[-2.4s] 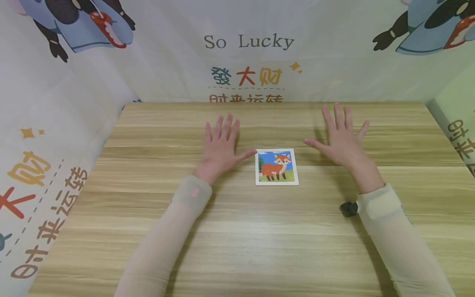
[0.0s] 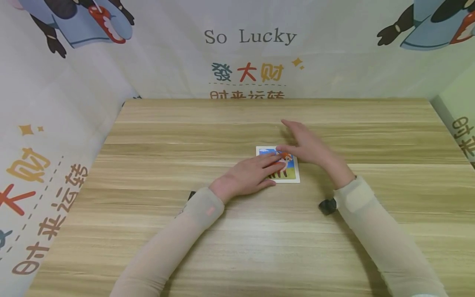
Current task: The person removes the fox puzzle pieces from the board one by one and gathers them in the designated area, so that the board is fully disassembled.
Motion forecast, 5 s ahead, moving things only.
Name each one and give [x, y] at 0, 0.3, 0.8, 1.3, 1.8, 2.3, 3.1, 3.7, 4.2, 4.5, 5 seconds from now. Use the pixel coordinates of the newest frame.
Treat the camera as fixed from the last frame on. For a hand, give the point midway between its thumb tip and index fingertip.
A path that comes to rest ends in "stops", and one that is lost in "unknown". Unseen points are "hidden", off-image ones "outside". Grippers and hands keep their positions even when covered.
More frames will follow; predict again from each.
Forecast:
right hand: [271, 135] [263, 140] [259, 150] [256, 150] [257, 154] [257, 153] stops

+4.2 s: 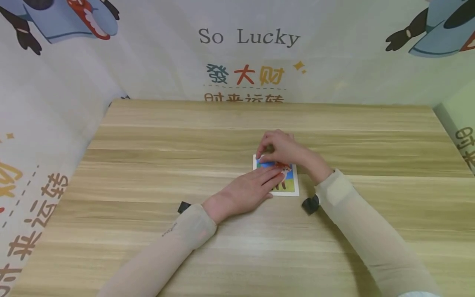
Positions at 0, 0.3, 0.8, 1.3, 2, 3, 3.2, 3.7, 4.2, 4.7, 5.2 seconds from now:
blue sky and green tree puzzle piece: [262, 163] [262, 163] [262, 163] [262, 162] [263, 161] [265, 160] [267, 158] [278, 149] [293, 145] [308, 143] [313, 145]
right hand: [252, 159] [251, 157] [251, 157] [252, 156] [255, 153] [259, 156] [260, 153] [270, 144] [286, 140] [299, 138] [305, 141]

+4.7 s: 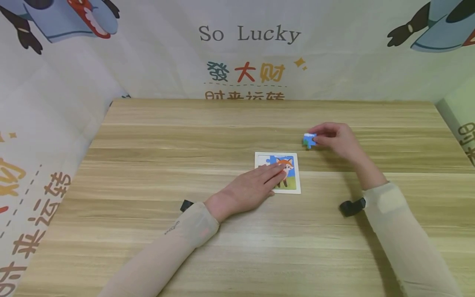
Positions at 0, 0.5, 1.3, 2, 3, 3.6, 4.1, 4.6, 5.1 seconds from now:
right hand: [301, 136] [306, 138] [308, 136] [300, 134] [267, 149] [264, 156] [263, 159] [263, 159] [267, 156]

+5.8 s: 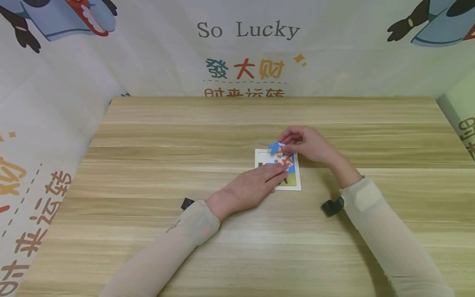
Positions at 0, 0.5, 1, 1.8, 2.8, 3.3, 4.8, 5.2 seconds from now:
blue sky and fox ear puzzle piece: [277, 148] [285, 144] [300, 136] [324, 132] [330, 136] [331, 137] hidden hidden
right hand: [272, 146] [279, 142] [294, 133] [317, 129] [321, 133] [323, 133] [300, 132] [289, 137]

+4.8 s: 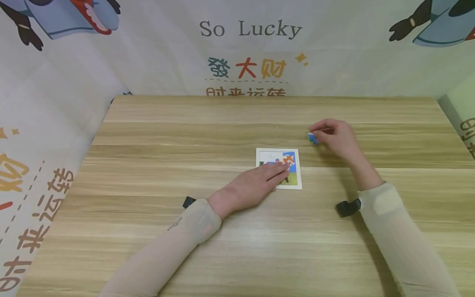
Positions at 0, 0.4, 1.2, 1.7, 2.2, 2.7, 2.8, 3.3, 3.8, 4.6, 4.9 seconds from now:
right hand: [301, 132] [290, 136] [277, 148] stops

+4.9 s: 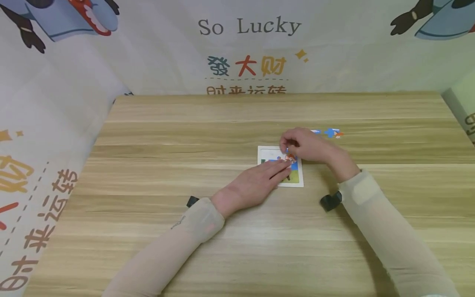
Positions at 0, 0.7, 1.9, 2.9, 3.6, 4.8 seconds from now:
fox face corner puzzle piece: [290, 156] [292, 154] [320, 139] [345, 135] [351, 135] [349, 136]
right hand: [278, 149] [279, 149] [311, 135] [334, 131] [337, 131] [330, 126]

